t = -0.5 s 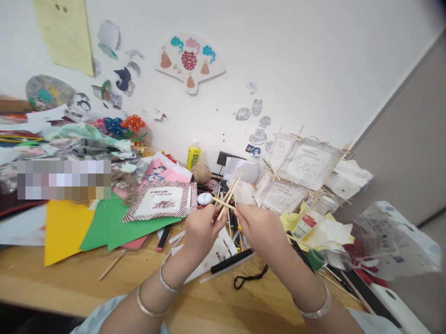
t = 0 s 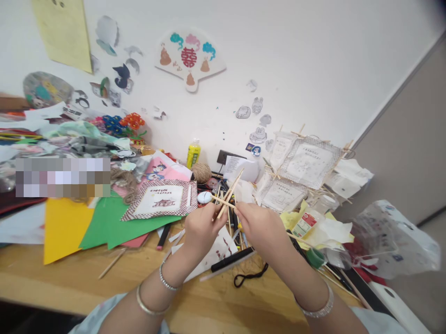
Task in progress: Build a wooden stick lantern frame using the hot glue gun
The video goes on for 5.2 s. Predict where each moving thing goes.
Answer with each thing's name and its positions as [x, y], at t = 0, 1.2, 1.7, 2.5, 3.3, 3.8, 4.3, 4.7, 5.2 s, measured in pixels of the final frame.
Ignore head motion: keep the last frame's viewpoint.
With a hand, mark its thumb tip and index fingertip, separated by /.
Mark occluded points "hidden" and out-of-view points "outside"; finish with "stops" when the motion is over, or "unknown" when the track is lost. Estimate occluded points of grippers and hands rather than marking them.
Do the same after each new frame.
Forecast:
left hand: [225, 209]/[221, 214] [225, 210]/[221, 214] [223, 208]/[220, 214] [218, 209]/[218, 209] [216, 208]/[215, 205] [218, 208]/[219, 208] stops
right hand: [240, 211]/[239, 218] [239, 213]/[239, 221] [238, 211]/[237, 220] [243, 218]/[233, 221] [242, 217]/[232, 221] [243, 218]/[234, 221] [245, 219]/[235, 221] [243, 216]/[234, 218] [240, 213]/[234, 218]

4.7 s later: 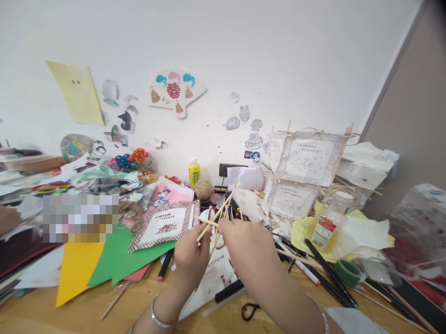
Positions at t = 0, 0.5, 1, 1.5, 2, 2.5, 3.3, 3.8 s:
left hand: [207, 228]/[213, 229] [208, 228]/[213, 229] [209, 234]/[215, 237] [213, 232]/[201, 212] [206, 229]/[206, 213] [205, 228]/[202, 210] [205, 229]/[199, 228] [205, 229]/[209, 228]
right hand: [234, 234]/[226, 238] [230, 232]/[226, 238] [228, 236]/[226, 240] [229, 233]/[227, 235] [225, 234]/[224, 238] [246, 251]/[244, 251] [291, 264]/[237, 237] [289, 265]/[235, 237]

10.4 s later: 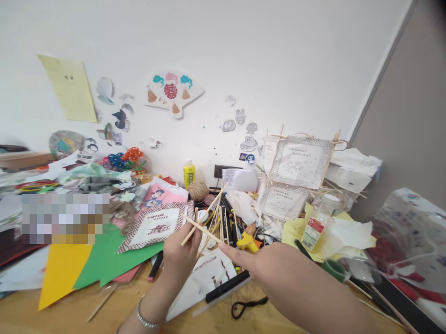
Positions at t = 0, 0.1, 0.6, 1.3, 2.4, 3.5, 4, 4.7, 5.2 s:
left hand: [198, 227]/[198, 237] [199, 227]/[199, 237] [202, 228]/[201, 235] [199, 227]/[198, 238] [203, 226]/[203, 225] [196, 233]/[203, 225] [193, 216]/[211, 219] [198, 214]/[195, 224] [144, 204]/[140, 213]
right hand: [278, 274]/[222, 245] [278, 276]/[221, 246] [274, 277]/[219, 245] [271, 278]/[218, 245] [260, 276]/[214, 245] [258, 280]/[212, 244] [247, 268]/[210, 242] [242, 263]/[215, 241] [247, 277]/[215, 253]

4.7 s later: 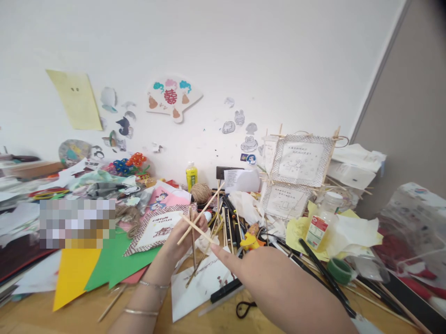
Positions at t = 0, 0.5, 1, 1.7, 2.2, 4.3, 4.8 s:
left hand: [200, 216]/[198, 226] [148, 207]/[144, 217] [187, 217]/[198, 214] [185, 229]/[201, 215] [202, 227]/[200, 221] unknown
right hand: [244, 263]/[217, 242] [249, 276]/[217, 254] [261, 265]/[216, 242] [257, 249]/[220, 235] [260, 255]/[222, 237] [392, 276]/[410, 274] [329, 292]/[313, 264]

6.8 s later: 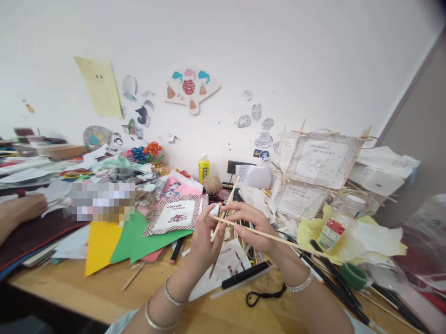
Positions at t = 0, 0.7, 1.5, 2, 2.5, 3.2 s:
left hand: [222, 225]/[215, 209] [223, 222]/[224, 225] [222, 223]/[223, 222] [221, 225]/[223, 222] [220, 224]/[224, 220] [221, 225]/[224, 225]

